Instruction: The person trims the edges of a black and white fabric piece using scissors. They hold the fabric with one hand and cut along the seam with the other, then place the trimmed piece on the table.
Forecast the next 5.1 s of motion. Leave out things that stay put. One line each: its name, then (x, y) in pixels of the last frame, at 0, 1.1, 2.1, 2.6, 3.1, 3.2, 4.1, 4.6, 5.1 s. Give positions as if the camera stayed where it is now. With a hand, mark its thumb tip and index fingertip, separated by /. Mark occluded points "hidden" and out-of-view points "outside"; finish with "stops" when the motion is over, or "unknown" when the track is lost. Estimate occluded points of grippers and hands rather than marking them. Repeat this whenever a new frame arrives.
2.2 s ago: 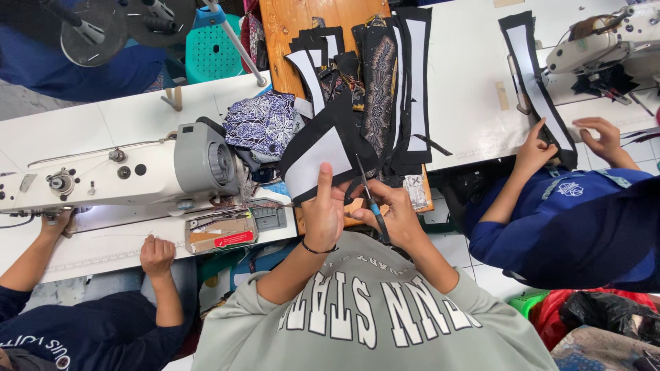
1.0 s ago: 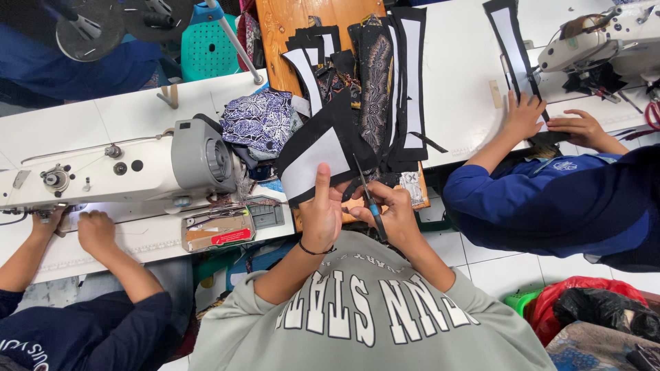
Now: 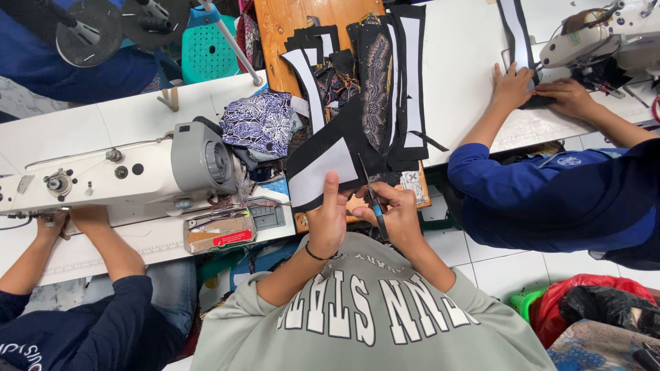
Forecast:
black and white fabric piece: (328, 165) (332, 174) (339, 180) (340, 182) (340, 183) (340, 183) (307, 172) (312, 179) (313, 181)
scissors with blue and black handles: (374, 202) (379, 196) (382, 192) (385, 188) (385, 188) (385, 189) (377, 205) stops
left hand: (329, 177)/(335, 164) (341, 186)/(347, 180) (348, 188)/(354, 182) (352, 190)/(356, 184) (351, 192)/(356, 186) (349, 191)/(356, 186) (302, 166)/(308, 130) (311, 172)/(320, 140) (313, 173)/(323, 141)
right hand: (351, 212)/(361, 196) (359, 206)/(374, 194) (358, 200)/(368, 187) (362, 196)/(368, 179) (361, 192)/(370, 181) (363, 192)/(370, 180) (359, 222)/(360, 205) (359, 214)/(360, 200) (360, 215)/(363, 198)

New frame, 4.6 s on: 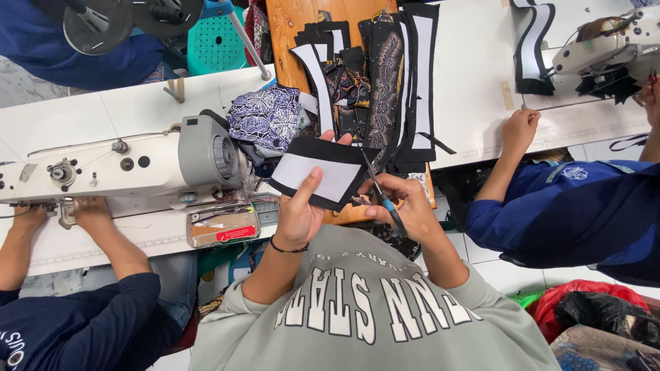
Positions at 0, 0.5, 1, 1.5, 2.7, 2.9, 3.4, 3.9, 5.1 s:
black and white fabric piece: (319, 173) (319, 176) (318, 177) (337, 180) (325, 152) stops
scissors with blue and black handles: (385, 199) (385, 199) (387, 199) (403, 184) (383, 211) (384, 210) stops
left hand: (318, 166)/(327, 134) (320, 167)/(331, 136) (320, 169)/(330, 137) (338, 170)/(356, 143) (326, 168)/(333, 158) (325, 169)/(333, 158) (326, 169)/(333, 160) (323, 166)/(330, 153) (327, 169)/(330, 149)
right hand: (364, 211)/(365, 196) (365, 211)/(367, 195) (364, 210)/(370, 198) (373, 192)/(382, 165) (364, 230)/(366, 206) (365, 229)/(366, 204) (364, 224)/(368, 204) (365, 220)/(371, 205) (367, 223)/(374, 197)

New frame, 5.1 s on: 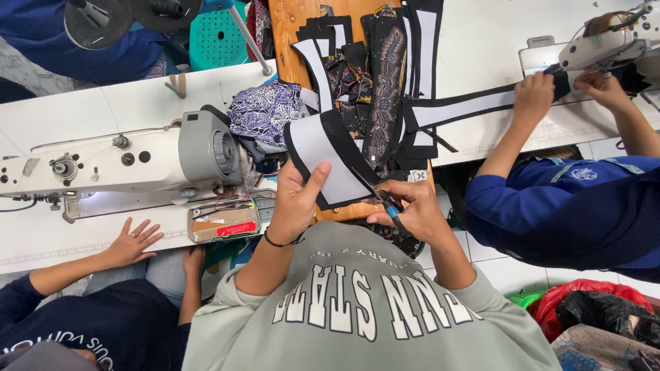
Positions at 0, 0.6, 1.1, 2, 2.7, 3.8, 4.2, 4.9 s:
black and white fabric piece: (322, 153) (324, 154) (326, 157) (324, 159) (325, 159) (333, 163) stops
left hand: (327, 166)/(330, 146) (330, 168)/(333, 151) (323, 162)/(331, 143) (324, 163)/(326, 144) (327, 167)/(331, 149) (335, 168)/(341, 154) stops
right hand: (367, 221)/(375, 195) (365, 216)/(376, 192) (367, 218)/(376, 196) (366, 225)/(375, 199) (364, 224)/(375, 201) (357, 214)/(368, 195) stops

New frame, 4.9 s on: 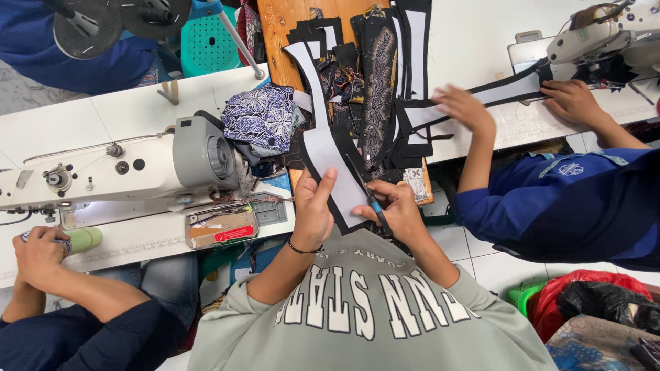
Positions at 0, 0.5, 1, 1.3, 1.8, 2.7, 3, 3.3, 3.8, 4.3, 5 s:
black and white fabric piece: (329, 164) (321, 156) (321, 160) (323, 159) (322, 161) (315, 159) (315, 159) (312, 160) (305, 157) (294, 149) (294, 152)
left hand: (329, 168)/(333, 151) (320, 157)/(321, 138) (319, 161)/(320, 142) (326, 167)/(328, 148) (322, 162)/(326, 141) (324, 163)/(325, 140) (325, 165)/(327, 143) (309, 156)/(315, 131) (316, 161)/(318, 137) (296, 152)/(299, 128) (312, 169)/(309, 144)

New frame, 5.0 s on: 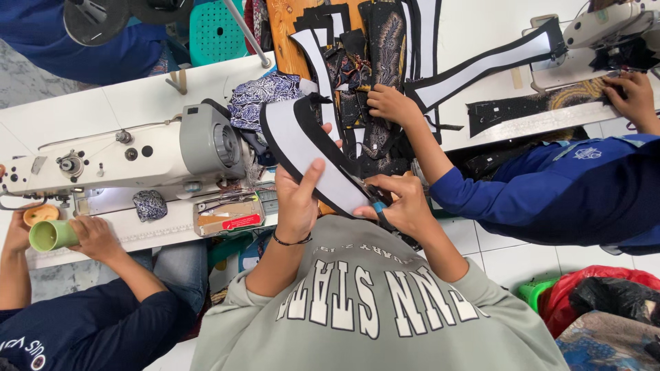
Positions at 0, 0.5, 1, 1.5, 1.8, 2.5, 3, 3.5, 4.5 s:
black and white fabric piece: (299, 144) (289, 162) (298, 165) (303, 162) (291, 154) (296, 153) (313, 155) (310, 153) (305, 161)
scissors with blue and black handles: (375, 202) (415, 227) (395, 232) (392, 233) (389, 229) (386, 218) (386, 223) (386, 226) (378, 211)
left hand: (318, 162)/(315, 136) (294, 165)/(300, 143) (309, 194)/(331, 187) (314, 191)/(333, 185) (302, 182)/(319, 166) (304, 178)/(323, 162) (312, 180)/(334, 171) (307, 175)/(329, 164) (301, 162)/(316, 141)
right hand: (354, 214)/(368, 187) (399, 253)/(397, 219) (384, 261)/(378, 229) (381, 261)/(377, 229) (378, 256)/(379, 225) (374, 243)/(379, 214) (376, 249)/(375, 221) (379, 252)/(374, 225) (363, 232)/(372, 203)

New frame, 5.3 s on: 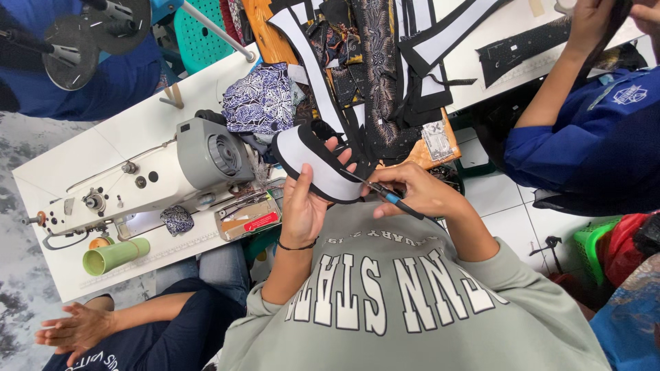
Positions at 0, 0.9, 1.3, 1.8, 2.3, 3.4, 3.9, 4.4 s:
black and white fabric piece: (307, 162) (308, 161) (310, 164) (305, 164) (288, 163) (295, 164) stops
scissors with blue and black handles: (387, 194) (377, 189) (382, 191) (372, 186) (370, 190) (368, 189) (371, 188) (376, 188)
left hand: (305, 163)/(316, 137) (310, 168)/(320, 141) (312, 168)/(322, 140) (307, 169)/(315, 140) (290, 165)/(297, 143) (301, 168)/(310, 146) (303, 169)/(313, 146) (298, 164)/(300, 138)
right hand: (372, 219)/(364, 194) (363, 210)/(362, 171) (369, 214)/(365, 182) (358, 208)/(357, 171) (359, 214)/(358, 179) (354, 210)/(357, 174) (356, 207)/(363, 178) (361, 205)/(368, 177)

